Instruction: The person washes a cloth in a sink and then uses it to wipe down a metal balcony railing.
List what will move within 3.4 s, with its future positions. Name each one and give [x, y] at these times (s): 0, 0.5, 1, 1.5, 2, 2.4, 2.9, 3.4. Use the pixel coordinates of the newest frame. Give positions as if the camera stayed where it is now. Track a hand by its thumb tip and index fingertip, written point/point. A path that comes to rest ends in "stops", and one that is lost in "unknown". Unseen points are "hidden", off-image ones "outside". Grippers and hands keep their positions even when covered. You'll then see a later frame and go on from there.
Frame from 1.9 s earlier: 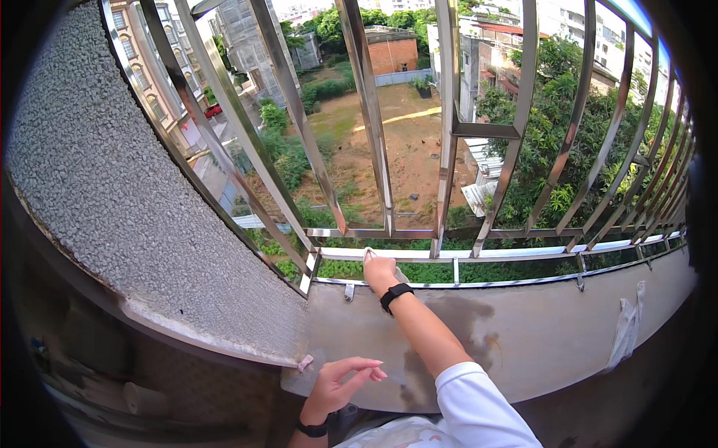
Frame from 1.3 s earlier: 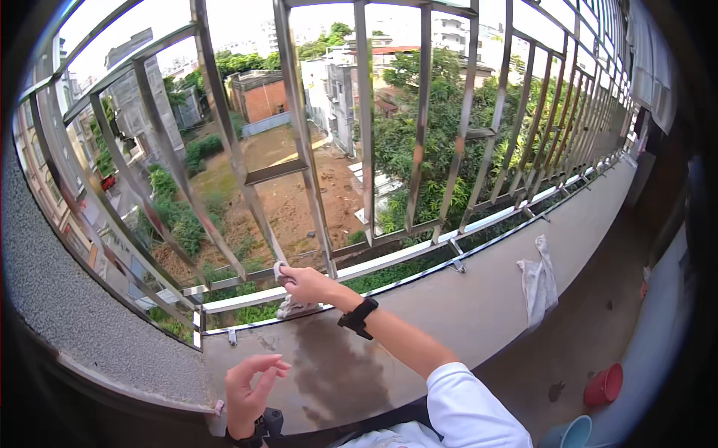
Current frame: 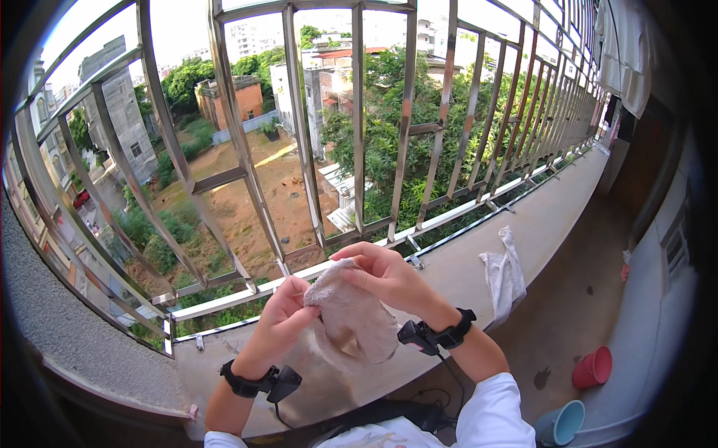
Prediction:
small beige cloth: [351, 317] [311, 316] [323, 322] [310, 320] [310, 296] [314, 299] [321, 298] [323, 300]
left hand: [317, 307]/[312, 296] [276, 289]/[270, 275] [234, 234]/[205, 217] [232, 231]/[222, 228] stops
right hand: [346, 275]/[334, 259] [340, 318]/[337, 311] [292, 306]/[291, 291] [275, 298]/[275, 295] [275, 300]/[276, 295] [278, 306]/[278, 299] [282, 299]/[283, 294] [292, 300]/[294, 294]

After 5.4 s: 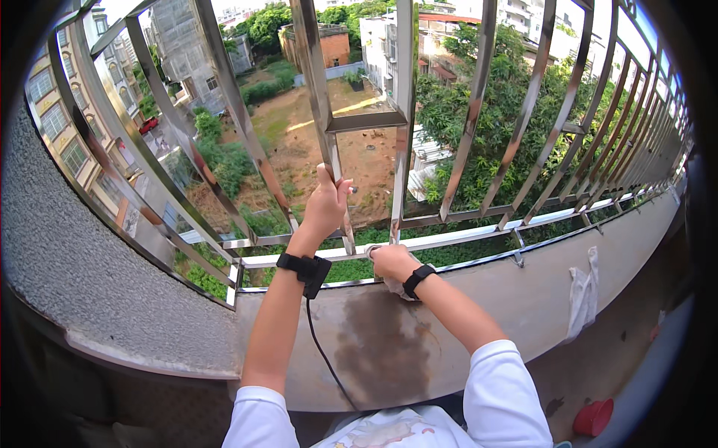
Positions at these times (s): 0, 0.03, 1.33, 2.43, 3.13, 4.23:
small beige cloth: [394, 283] [395, 283] [404, 268] [402, 270] [414, 267] [412, 264]
right hand: [378, 263]/[379, 261] [380, 263]/[380, 262] [367, 264]/[368, 260] [363, 252]/[365, 252] [378, 262]/[377, 261] [375, 260]/[375, 260]

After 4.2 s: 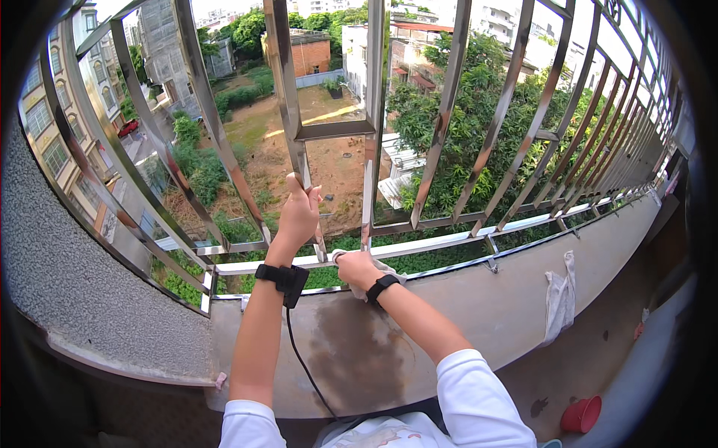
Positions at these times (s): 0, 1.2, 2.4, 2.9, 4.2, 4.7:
small beige cloth: [381, 272] [385, 269] [393, 292] [399, 287] [407, 266] [434, 270]
left hand: [313, 193]/[304, 188] [316, 193]/[306, 189] [314, 188]/[304, 184] [312, 192]/[303, 193] [311, 189]/[299, 184] [327, 223]/[317, 209]
right hand: [344, 269]/[345, 269] [353, 273]/[354, 272] [386, 273]/[384, 268] [383, 254]/[373, 250] [377, 273]/[378, 270] [438, 253]/[438, 248]

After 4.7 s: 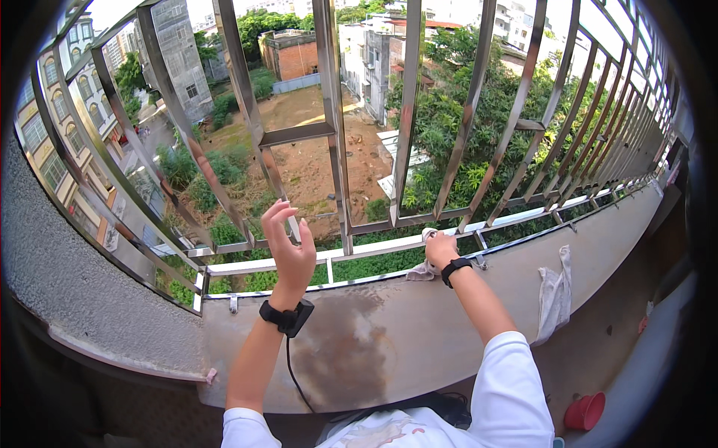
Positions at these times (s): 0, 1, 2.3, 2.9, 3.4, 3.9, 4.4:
small beige cloth: [423, 267] [417, 254] [441, 252] [416, 257] [397, 258] [440, 246] [386, 256]
left hand: [303, 221]/[292, 208] [335, 196]/[324, 179] [340, 198]/[329, 183] [341, 198]/[329, 182] [346, 196]/[338, 181] [344, 198]/[335, 181] [335, 202]/[329, 193]
right hand: [427, 249]/[427, 244] [378, 264]/[377, 259] [443, 243]/[445, 238] [392, 265]/[391, 258] [402, 258]/[401, 255] [422, 255]/[422, 251] [371, 265]/[371, 260]

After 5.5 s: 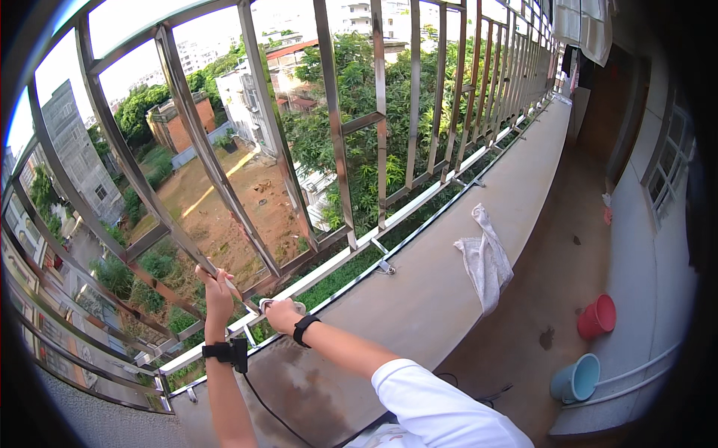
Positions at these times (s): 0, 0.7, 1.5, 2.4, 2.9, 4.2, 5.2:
small beige cloth: [292, 307] [366, 256] [295, 298] [338, 277] [278, 315] [291, 305] [395, 233]
left hand: [220, 272]/[210, 260] [229, 272]/[220, 266] [237, 266]/[227, 262] [234, 268]/[226, 265] [233, 267]/[225, 267] [232, 269]/[222, 266] [366, 247]/[353, 237]
right hand: [274, 318]/[274, 315] [352, 261]/[354, 257] [298, 309]/[294, 306] [323, 290]/[325, 288] [289, 322]/[287, 318] [299, 309]/[299, 307] [390, 218]/[375, 226]

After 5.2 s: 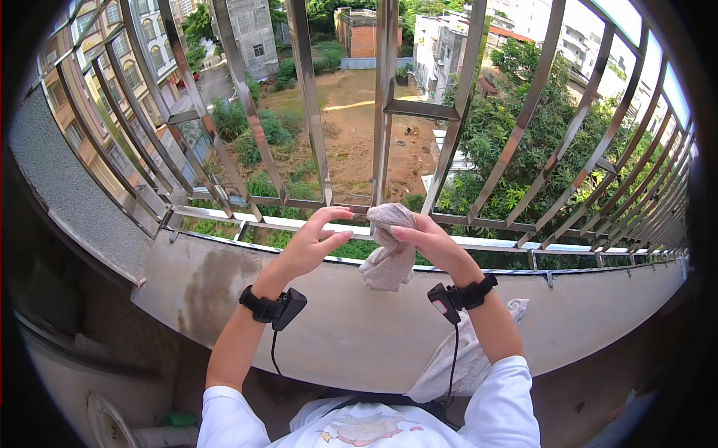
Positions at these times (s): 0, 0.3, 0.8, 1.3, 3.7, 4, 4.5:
small beige cloth: [389, 246] [410, 288] [370, 251] [363, 235] [392, 271] [391, 276] [385, 275]
long white towel: [460, 356] [460, 356] [464, 349] [604, 332] [574, 317] stops
left hand: [348, 234]/[351, 217] [399, 259]/[410, 249] [344, 207]/[361, 194] [352, 205]/[353, 197] [395, 251]/[389, 239] [394, 255]/[385, 243] [377, 251]/[377, 240]
right hand: [394, 228]/[381, 224] [423, 258]/[408, 254] [462, 362]/[468, 353] [670, 292]/[674, 282] unknown

